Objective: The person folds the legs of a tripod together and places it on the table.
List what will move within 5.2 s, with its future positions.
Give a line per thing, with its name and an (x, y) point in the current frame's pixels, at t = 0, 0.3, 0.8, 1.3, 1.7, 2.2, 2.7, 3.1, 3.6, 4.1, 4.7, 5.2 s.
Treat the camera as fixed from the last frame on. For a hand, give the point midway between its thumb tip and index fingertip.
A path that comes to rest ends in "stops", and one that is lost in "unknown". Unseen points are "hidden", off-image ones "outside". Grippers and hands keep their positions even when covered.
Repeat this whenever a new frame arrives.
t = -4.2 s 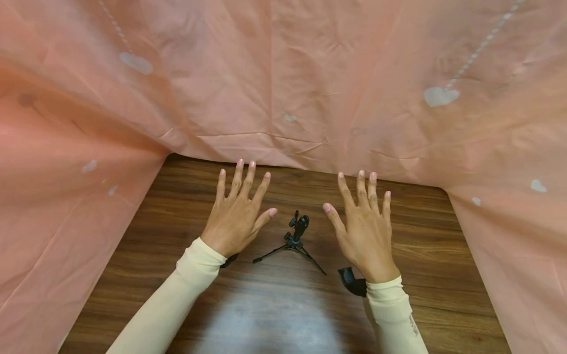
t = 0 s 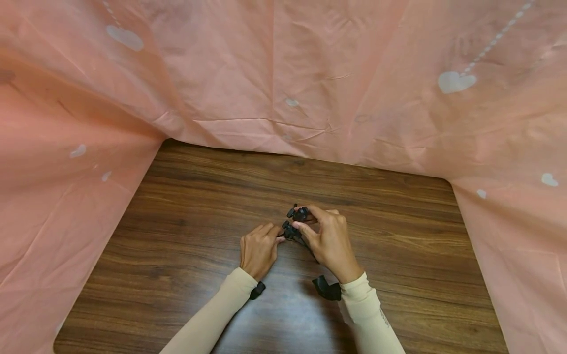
left hand: (289, 235) (291, 234) (291, 232) (292, 231) (292, 231) (291, 229) (292, 229) (292, 232) (284, 226) (304, 212) (311, 216) (311, 217)
right hand: (300, 219) (300, 218) (299, 218) (298, 218) (298, 218) (298, 219) (299, 218) (298, 219) (308, 229) (303, 242) stops

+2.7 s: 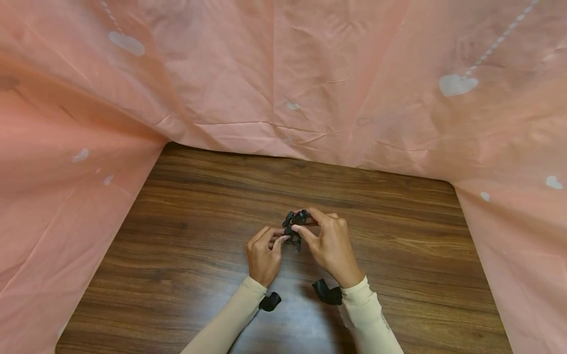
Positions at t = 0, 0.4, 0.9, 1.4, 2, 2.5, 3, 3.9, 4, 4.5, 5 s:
black mini tripod: (292, 233) (291, 233) (294, 232) (294, 232) (295, 230) (294, 230) (294, 229) (283, 223) (283, 223) (287, 224) (290, 224)
left hand: (292, 233) (293, 235) (285, 229) (305, 215) (312, 220) (312, 221) (310, 221) (301, 213) stops
right hand: (299, 222) (299, 222) (309, 232) (304, 245) (303, 247) (302, 247) (309, 243) (308, 242) (308, 242) (307, 241) (302, 242)

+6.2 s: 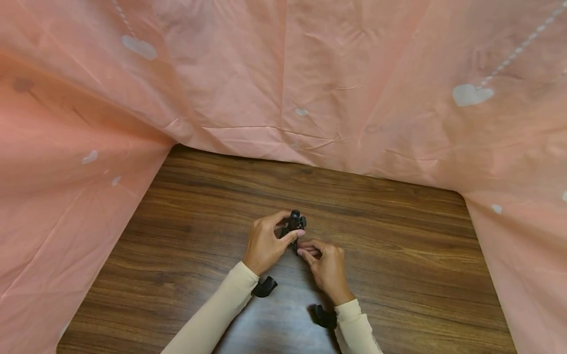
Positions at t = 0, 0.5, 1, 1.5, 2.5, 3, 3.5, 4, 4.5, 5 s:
left hand: (307, 224) (306, 224) (304, 227) (304, 226) (312, 230) (313, 229) (312, 224) (315, 220) (303, 211) (292, 203)

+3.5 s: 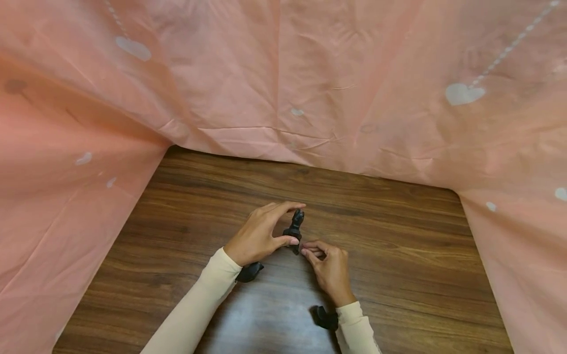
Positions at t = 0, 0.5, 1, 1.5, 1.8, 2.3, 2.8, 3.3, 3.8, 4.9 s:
black mini tripod: (294, 234) (291, 236) (292, 231) (294, 224) (292, 223) (290, 225) (291, 227) (287, 234) (284, 242) (282, 246)
left hand: (308, 224) (311, 219) (299, 211) (288, 203) (282, 203) (267, 204) (262, 215) (259, 226) (257, 234) (257, 238)
right hand: (307, 248) (308, 248) (308, 245) (306, 238) (305, 238) (312, 239) (324, 237) (322, 241) (313, 249) (311, 255)

